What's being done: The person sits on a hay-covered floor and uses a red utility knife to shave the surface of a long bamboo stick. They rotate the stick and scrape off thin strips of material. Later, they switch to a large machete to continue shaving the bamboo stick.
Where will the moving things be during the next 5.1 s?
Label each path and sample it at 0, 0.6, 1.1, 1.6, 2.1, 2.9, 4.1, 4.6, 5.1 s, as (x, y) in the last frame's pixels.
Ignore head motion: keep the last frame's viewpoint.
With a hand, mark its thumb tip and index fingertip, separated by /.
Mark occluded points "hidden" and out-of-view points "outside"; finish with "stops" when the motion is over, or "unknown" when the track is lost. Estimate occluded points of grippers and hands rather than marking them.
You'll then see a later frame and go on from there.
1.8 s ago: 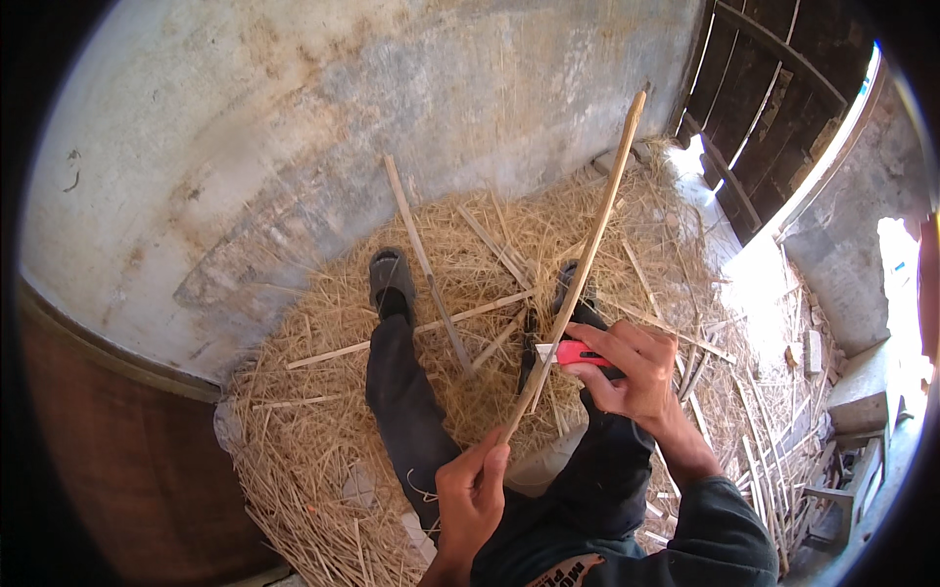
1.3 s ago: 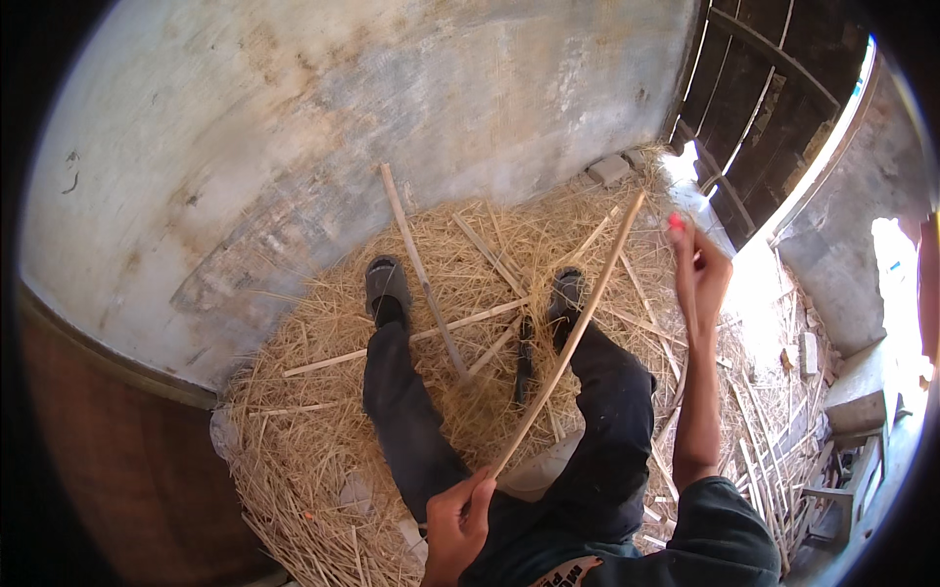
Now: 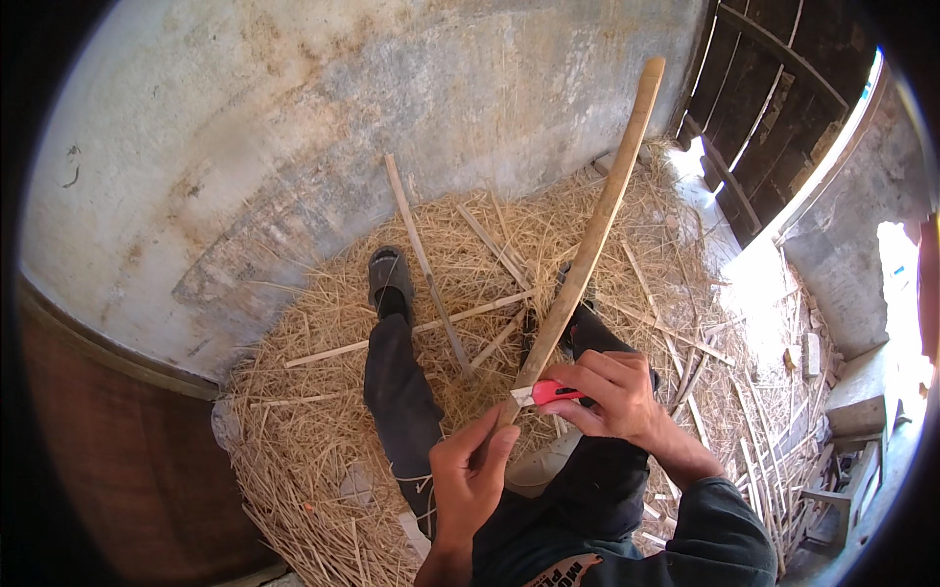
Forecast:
long flat bamboo stick: (583, 267) (579, 274) (585, 324) (577, 351) (571, 351) (537, 324) (539, 266) (559, 265) (555, 279)
red utility knife: (557, 392) (563, 383) (651, 270) (665, 228) (668, 235) (667, 230) (593, 345) (548, 385) (551, 379)
left hand: (510, 428)/(503, 403) (509, 429)/(500, 410) (504, 460)/(498, 444) (502, 478)/(493, 463) (500, 476)/(492, 459) (459, 447)/(442, 427) (479, 428)/(505, 418) (494, 431)/(513, 412) (494, 435)/(509, 417)
right hand: (543, 413)/(552, 375) (550, 400)/(562, 364) (623, 282)/(630, 267) (655, 231)/(664, 220) (653, 231)/(663, 223) (639, 224)/(649, 196) (578, 353)/(583, 323) (540, 403)/(540, 357) (544, 393)/(547, 350)

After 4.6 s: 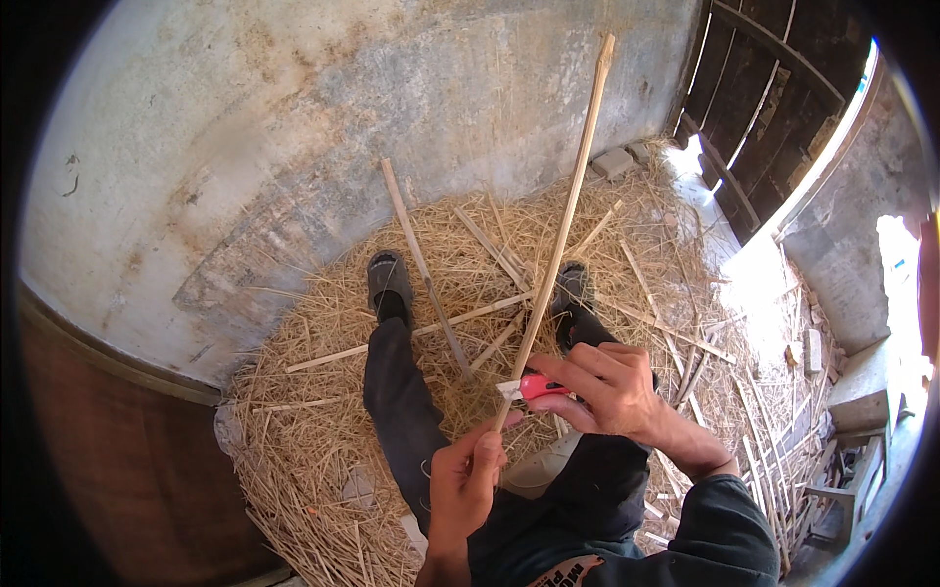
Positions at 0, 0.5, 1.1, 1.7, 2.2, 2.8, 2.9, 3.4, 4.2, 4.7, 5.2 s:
long flat bamboo stick: (554, 267) (550, 281) (541, 299) (543, 335) (554, 322) (562, 289) (559, 287) (556, 294) (557, 351) (538, 306) (546, 300)
red utility knife: (543, 387) (547, 381) (557, 353) (629, 279) (594, 323) (552, 390) (547, 393) (557, 378) (632, 258) (548, 382) (539, 398)
left hand: (491, 434)/(510, 414) (491, 437)/(507, 419) (487, 452)/(500, 433) (482, 464)/(512, 463) (500, 428)/(530, 417) (514, 416)/(518, 399) (515, 418)/(515, 396) (516, 421)/(511, 396) (499, 454)/(510, 441) (494, 418)/(517, 412) (512, 423)/(502, 401)
right hand: (536, 405)/(535, 359) (540, 395)/(542, 352) (556, 354)/(560, 320) (615, 274)/(609, 254) (546, 346)/(538, 329) (540, 410)/(546, 370) (538, 411)/(544, 372) (548, 391)/(558, 357) (630, 252)/(607, 261) (540, 398)/(545, 368) (531, 414)/(537, 376)

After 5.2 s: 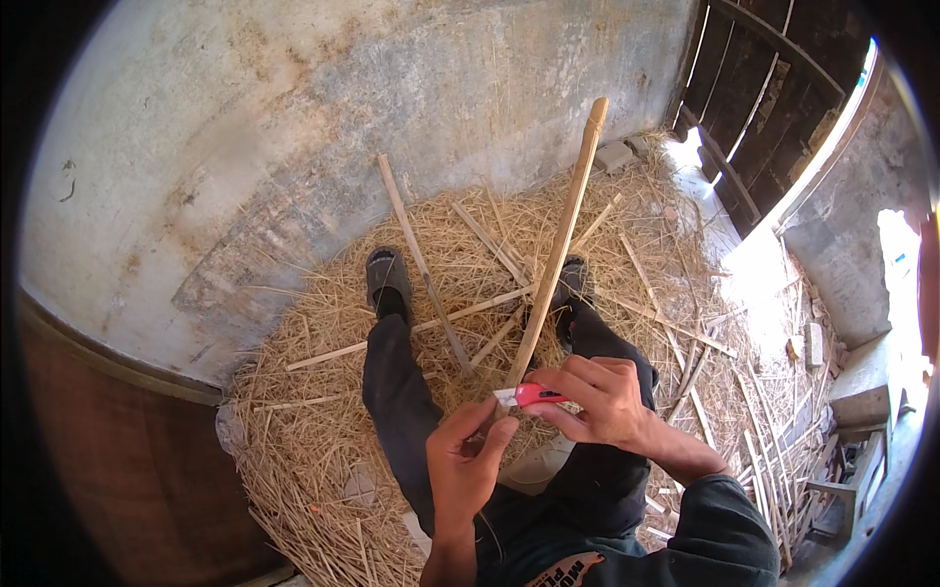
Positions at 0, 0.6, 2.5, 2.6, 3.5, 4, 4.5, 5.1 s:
long flat bamboo stick: (545, 295) (550, 305) (533, 304) (532, 301) (552, 355) (495, 332) (491, 280) (464, 235)
red utility knife: (538, 395) (571, 352) (541, 391) (540, 390) (619, 245) (622, 218) (574, 230) (521, 266)
left hand: (512, 421)/(501, 398) (515, 426)/(500, 405) (506, 427)/(509, 410) (503, 427)/(506, 410) (506, 473)/(510, 453) (474, 416)/(505, 413) (480, 359)/(514, 350) (496, 336)/(490, 313)
right hand: (530, 411)/(535, 373) (550, 375)/(559, 345) (532, 406)/(541, 375) (530, 406)/(541, 374) (603, 252)/(611, 239) (616, 212)/(597, 233) (542, 235)/(527, 223) (484, 281)/(483, 264)

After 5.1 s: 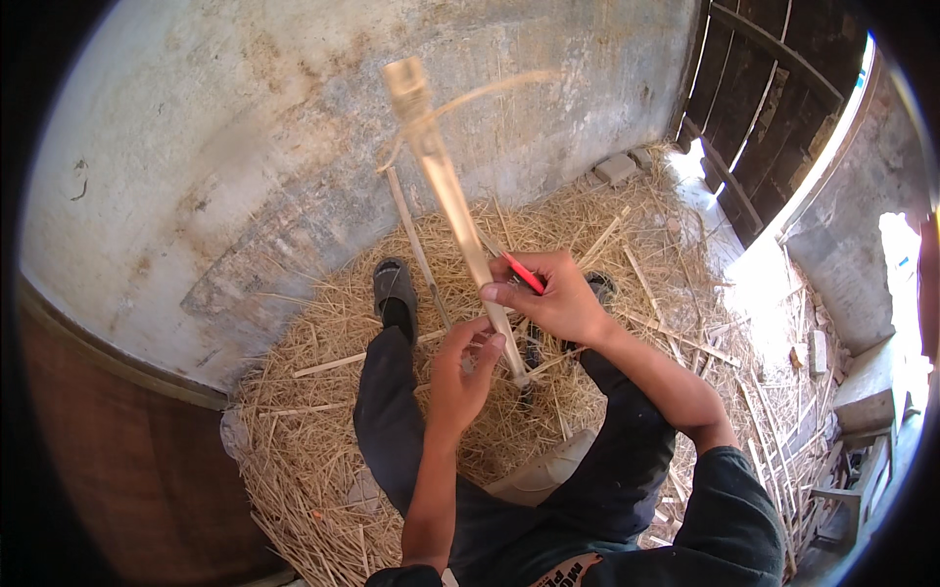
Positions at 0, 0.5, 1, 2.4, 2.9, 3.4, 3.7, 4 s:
long flat bamboo stick: (470, 247) (466, 266) (452, 271) (550, 302) (560, 268) (553, 269) stops
red utility knife: (524, 276) (525, 292) (528, 294) (587, 236) (562, 366) (553, 372) stops
left hand: (500, 344)/(495, 322) (399, 270)/(311, 236) (353, 225)/(352, 218) (489, 377)/(476, 354) (525, 394)/(517, 376) (522, 392)/(509, 375) (516, 393)/(507, 375) (512, 399)/(505, 385)
right hand: (489, 290)/(488, 274) (492, 309)/(496, 294) (499, 307)/(502, 302) (561, 271)/(564, 226) (549, 382)/(556, 345) (543, 389)/(549, 351) stops

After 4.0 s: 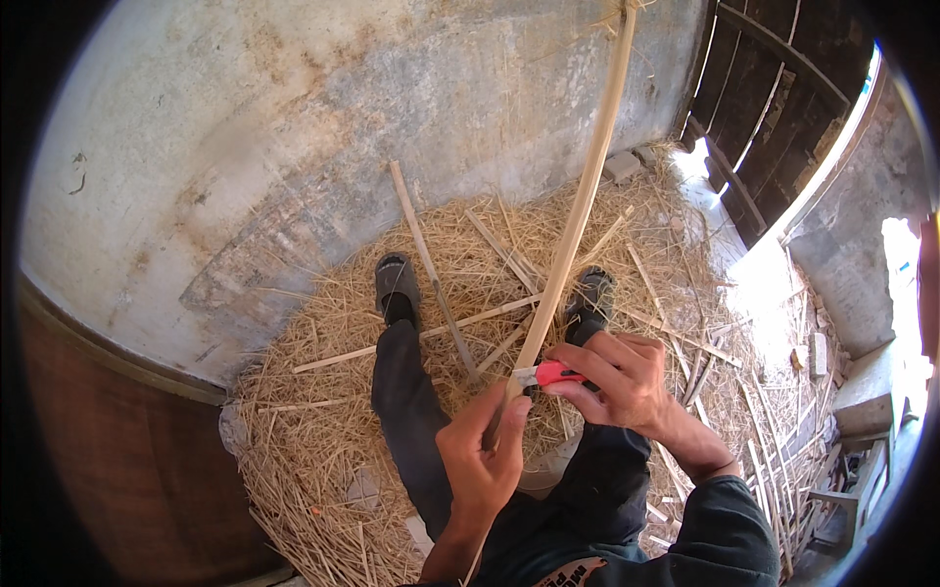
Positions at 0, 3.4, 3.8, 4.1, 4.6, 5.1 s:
long flat bamboo stick: (560, 271) (573, 318) (568, 315) (572, 319) (593, 280) (556, 268)
red utility knife: (558, 374) (604, 292) (598, 295) (604, 294) (623, 275) (584, 337)
right hand: (548, 389)/(557, 353) (575, 278)/(556, 282) (583, 275)/(553, 286) (591, 269)/(562, 283) (610, 246)/(573, 266) (574, 348)/(575, 320)

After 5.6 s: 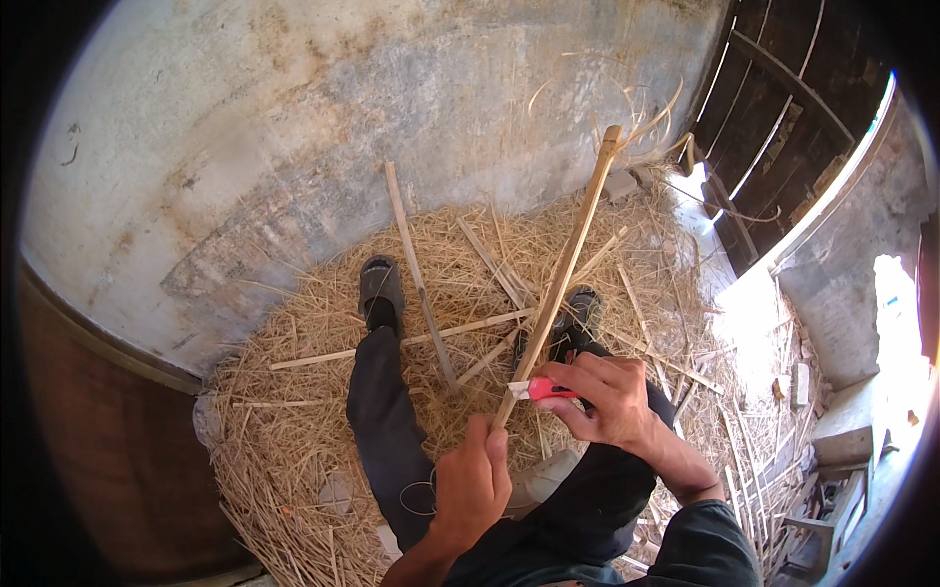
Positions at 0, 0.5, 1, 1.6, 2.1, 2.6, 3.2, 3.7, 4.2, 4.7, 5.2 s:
long flat bamboo stick: (555, 298) (549, 305) (538, 315) (538, 384) (548, 370) (556, 320) (553, 329) (549, 380) (538, 340) (541, 329) (534, 337)
red utility knife: (551, 389) (546, 391) (544, 387) (618, 285) (638, 268) (558, 406) (561, 387) (640, 266) (566, 381) (539, 407) (554, 380)
left hand: (502, 430)/(496, 432) (493, 438)/(488, 446) (487, 446)/(481, 449) (485, 482)/(482, 489) (486, 483)/(482, 474) (502, 455)/(491, 443) (497, 459)/(491, 446) (492, 485)/(494, 476) (480, 457)/(509, 465) (495, 453)/(505, 446) (490, 462)/(501, 458)
right hand: (539, 404)/(545, 373) (534, 406)/(542, 375) (533, 401)/(538, 374) (607, 287)/(616, 270) (646, 259)/(613, 269) (540, 422)/(550, 390) (547, 399)/(556, 374) (629, 261)/(633, 258) (556, 389)/(565, 366) (529, 421)/(539, 394) (545, 382)/(552, 359)

